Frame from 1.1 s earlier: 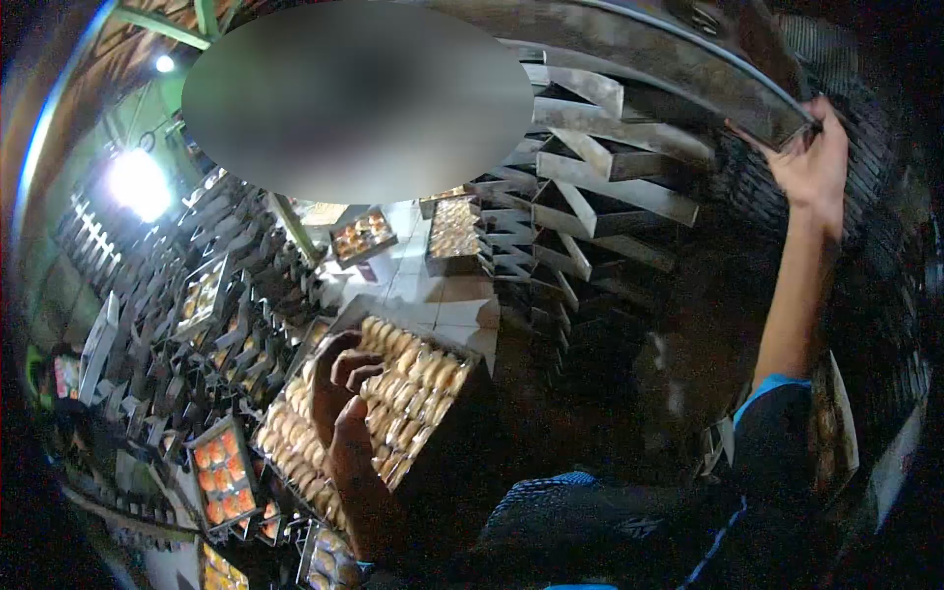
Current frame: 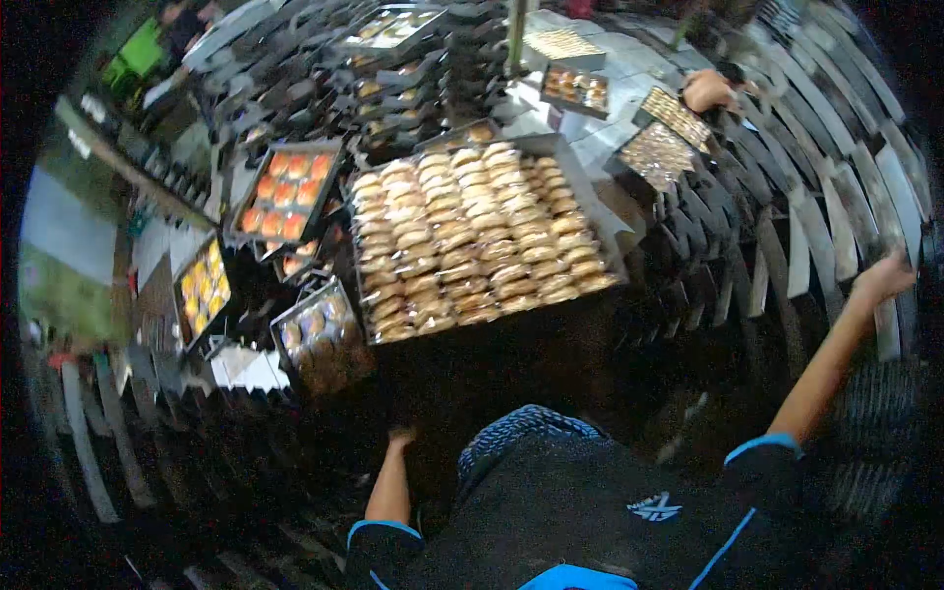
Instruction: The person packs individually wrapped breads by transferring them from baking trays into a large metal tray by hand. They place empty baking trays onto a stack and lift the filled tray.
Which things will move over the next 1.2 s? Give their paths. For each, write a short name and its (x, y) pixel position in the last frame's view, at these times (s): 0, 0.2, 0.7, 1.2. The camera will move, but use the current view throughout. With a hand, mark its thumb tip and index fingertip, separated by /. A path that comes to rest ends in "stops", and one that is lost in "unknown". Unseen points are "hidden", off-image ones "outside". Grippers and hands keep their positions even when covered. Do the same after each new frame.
left hand: (414, 428)/(407, 432) (408, 461)/(401, 466) (349, 311)/(344, 314) (338, 327)/(341, 344)
right hand: (897, 239)/(906, 244) (657, 291)/(662, 256) (619, 219)/(633, 202) (598, 230)/(602, 208)

